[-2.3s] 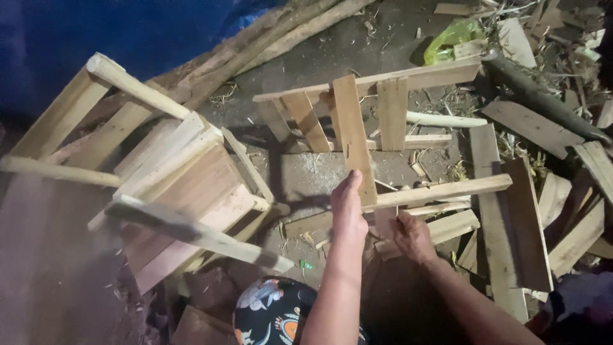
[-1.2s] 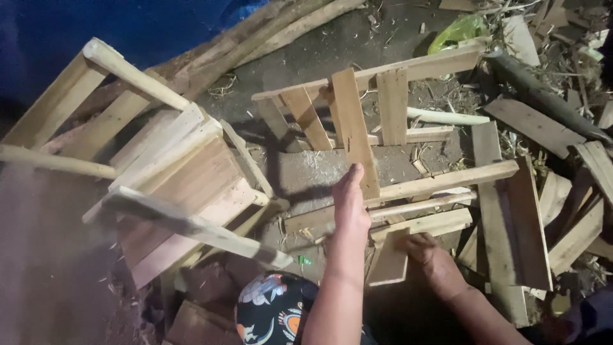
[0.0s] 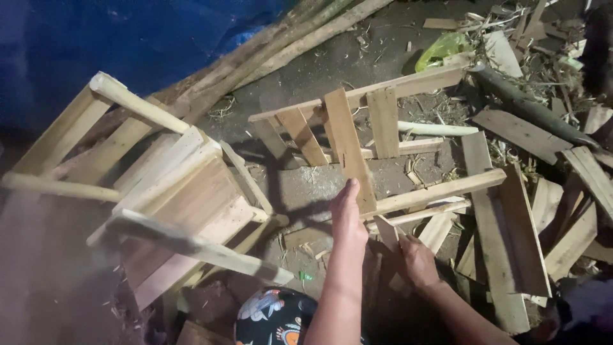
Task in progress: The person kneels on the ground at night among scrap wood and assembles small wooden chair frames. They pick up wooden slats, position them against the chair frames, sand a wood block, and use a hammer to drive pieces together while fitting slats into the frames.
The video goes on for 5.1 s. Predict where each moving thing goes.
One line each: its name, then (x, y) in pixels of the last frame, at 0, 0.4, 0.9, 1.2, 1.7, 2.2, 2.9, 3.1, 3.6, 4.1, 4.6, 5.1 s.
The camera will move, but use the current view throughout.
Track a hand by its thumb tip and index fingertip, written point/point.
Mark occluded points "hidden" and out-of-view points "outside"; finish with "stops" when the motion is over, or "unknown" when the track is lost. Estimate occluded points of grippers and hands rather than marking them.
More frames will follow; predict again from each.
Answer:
slatted wooden chair frame: (362, 161) (362, 161) (363, 162) (365, 163) (362, 165) (347, 158) (348, 164) (349, 164) (351, 159) (363, 155) stops
left hand: (352, 183)/(354, 182) (352, 182)/(352, 182) (354, 182)/(354, 181) (356, 182)/(364, 184) (358, 182)/(356, 186) (353, 189)/(356, 194) (342, 187)/(348, 189) (343, 188)/(348, 188) (351, 186)/(354, 186) (360, 190)/(361, 182) (365, 196)/(369, 186) (364, 195)/(366, 184)
right hand: (401, 249)/(400, 240) (396, 247)/(397, 247) (400, 248)/(397, 232) (400, 247)/(399, 230) (410, 257)/(412, 254) (379, 204)/(373, 183) (372, 185)/(370, 174) (371, 182)/(371, 172) (369, 182)/(371, 171) (392, 178)/(391, 159) (372, 165)/(377, 161) (370, 166)/(374, 163)

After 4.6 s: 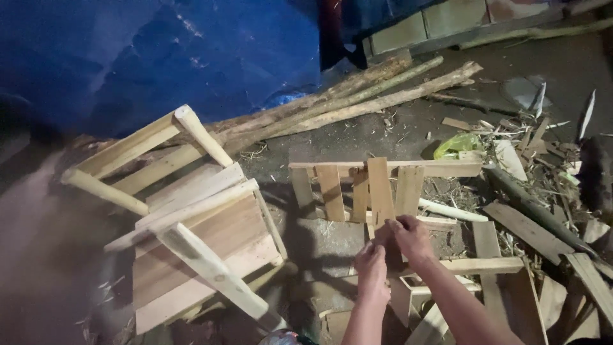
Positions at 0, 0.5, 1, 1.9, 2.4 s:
left hand: (380, 250)/(383, 243) (379, 249)/(382, 240) (379, 239)/(376, 236) (360, 229)/(362, 227) (367, 236)/(365, 234)
right hand: (391, 223)/(394, 220) (389, 224)/(391, 221) (512, 244)/(513, 220) outside outside

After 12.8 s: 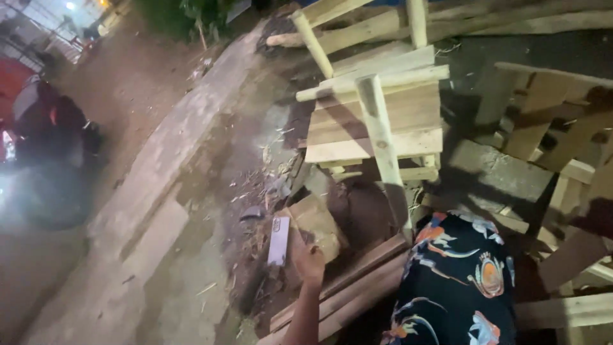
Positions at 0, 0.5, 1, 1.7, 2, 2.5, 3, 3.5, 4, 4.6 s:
slatted wooden chair frame: (570, 172) (570, 172) (570, 172) outside outside outside outside outside outside (611, 171)
left hand: (317, 250)/(313, 245) (308, 247)/(311, 245) (385, 227)/(388, 221) (597, 222)/(593, 215) (587, 222)/(585, 214) (574, 226)/(568, 213) (574, 228)/(579, 205) (574, 238)/(604, 218) (564, 219)/(580, 197) (581, 223)/(588, 221)

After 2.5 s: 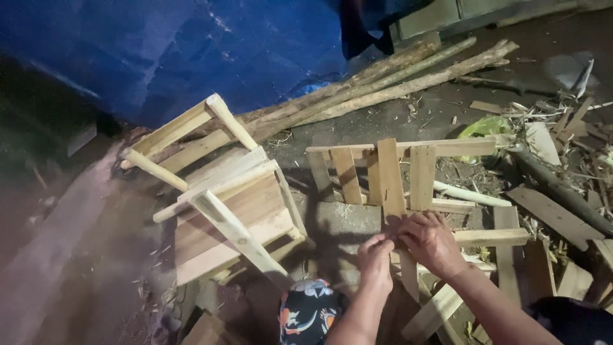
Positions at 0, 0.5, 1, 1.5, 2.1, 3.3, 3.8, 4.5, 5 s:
left hand: (390, 244)/(386, 234) (388, 248)/(386, 227) (389, 256)/(398, 233) (378, 244)/(380, 224) (390, 241)/(393, 239) (387, 241)/(387, 231) (384, 232)/(384, 229) stops
right hand: (404, 239)/(402, 235) (408, 235)/(408, 230) (409, 236)/(408, 227) (408, 231)/(408, 231) (386, 236)/(394, 240) (404, 246)/(397, 238) outside outside outside

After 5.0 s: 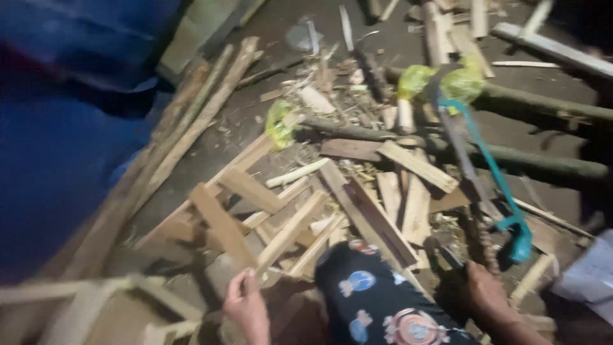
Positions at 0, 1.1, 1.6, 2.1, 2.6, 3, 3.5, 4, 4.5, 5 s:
slatted wooden chair frame: (244, 225) (242, 232) (237, 233) (238, 231) (238, 231) (238, 235) (240, 231) (240, 233) (236, 236) (243, 231)
black-handled hammer: (452, 261) (278, 264) (282, 261) (281, 261) (277, 266) (272, 271) (275, 273) (273, 277) (286, 261) (284, 266)
left hand: (251, 278)/(251, 274) (267, 275)/(264, 269) (264, 282)/(260, 272) (263, 283)/(258, 272) (265, 281)/(265, 281) (264, 281)/(262, 270) (269, 284)/(265, 274) (267, 279)/(266, 275) (267, 285)/(263, 278) (285, 268)/(272, 265)
right hand: (460, 284)/(469, 272) (298, 289)/(287, 261) (301, 284)/(293, 256) (302, 284)/(293, 256) (299, 292)/(288, 260) (295, 294)/(284, 263) (298, 295)/(287, 264) (299, 295)/(284, 266) (308, 283)/(298, 256) (306, 291)/(295, 262)

